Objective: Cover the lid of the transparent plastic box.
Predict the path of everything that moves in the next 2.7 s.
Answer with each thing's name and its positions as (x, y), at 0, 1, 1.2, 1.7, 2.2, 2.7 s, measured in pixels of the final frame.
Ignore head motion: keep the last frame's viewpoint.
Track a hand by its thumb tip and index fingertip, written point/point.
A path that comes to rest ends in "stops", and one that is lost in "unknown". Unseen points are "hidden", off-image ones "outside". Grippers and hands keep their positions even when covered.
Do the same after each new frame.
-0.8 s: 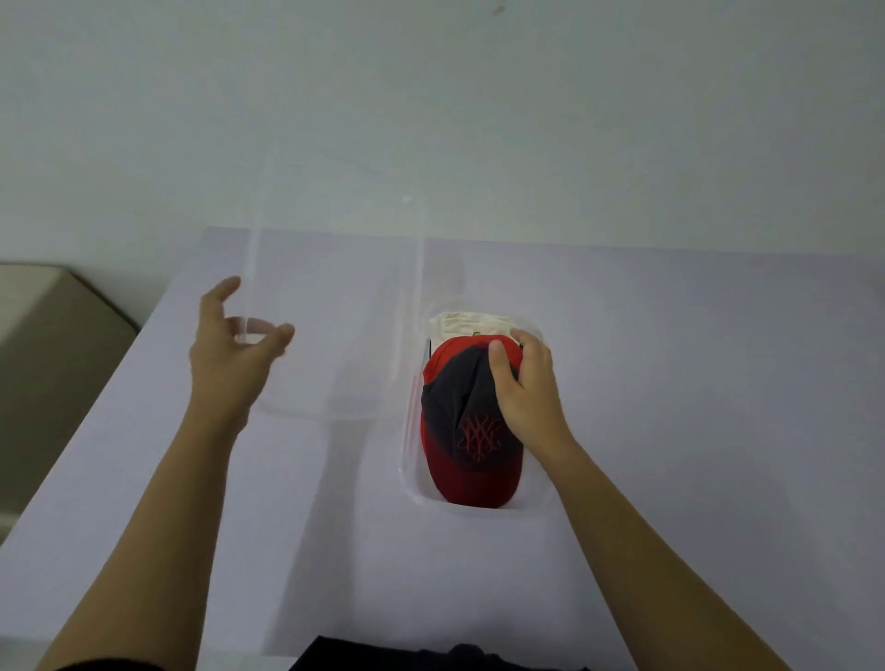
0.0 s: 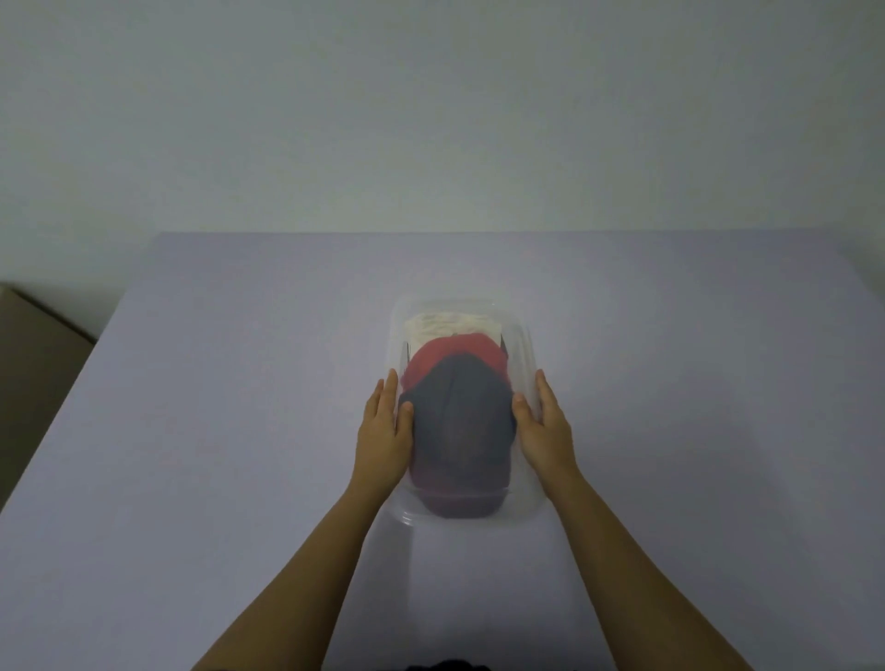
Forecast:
transparent plastic lid: (462, 404) (464, 402) (478, 386) (510, 282) (511, 266) (516, 259)
transparent plastic box of folded hats: (460, 418) (462, 416) (476, 399) (511, 294) (512, 279) (517, 275)
left hand: (408, 398)/(391, 369) (409, 398)/(396, 367) (424, 377)/(405, 349) (467, 274)/(449, 256) (474, 260)/(453, 244) (496, 287)/(480, 263)
right hand: (519, 391)/(541, 368) (512, 399)/(537, 369) (531, 378)/(556, 363) (557, 274)/(571, 268) (554, 260)/(569, 255) (549, 292)/(563, 273)

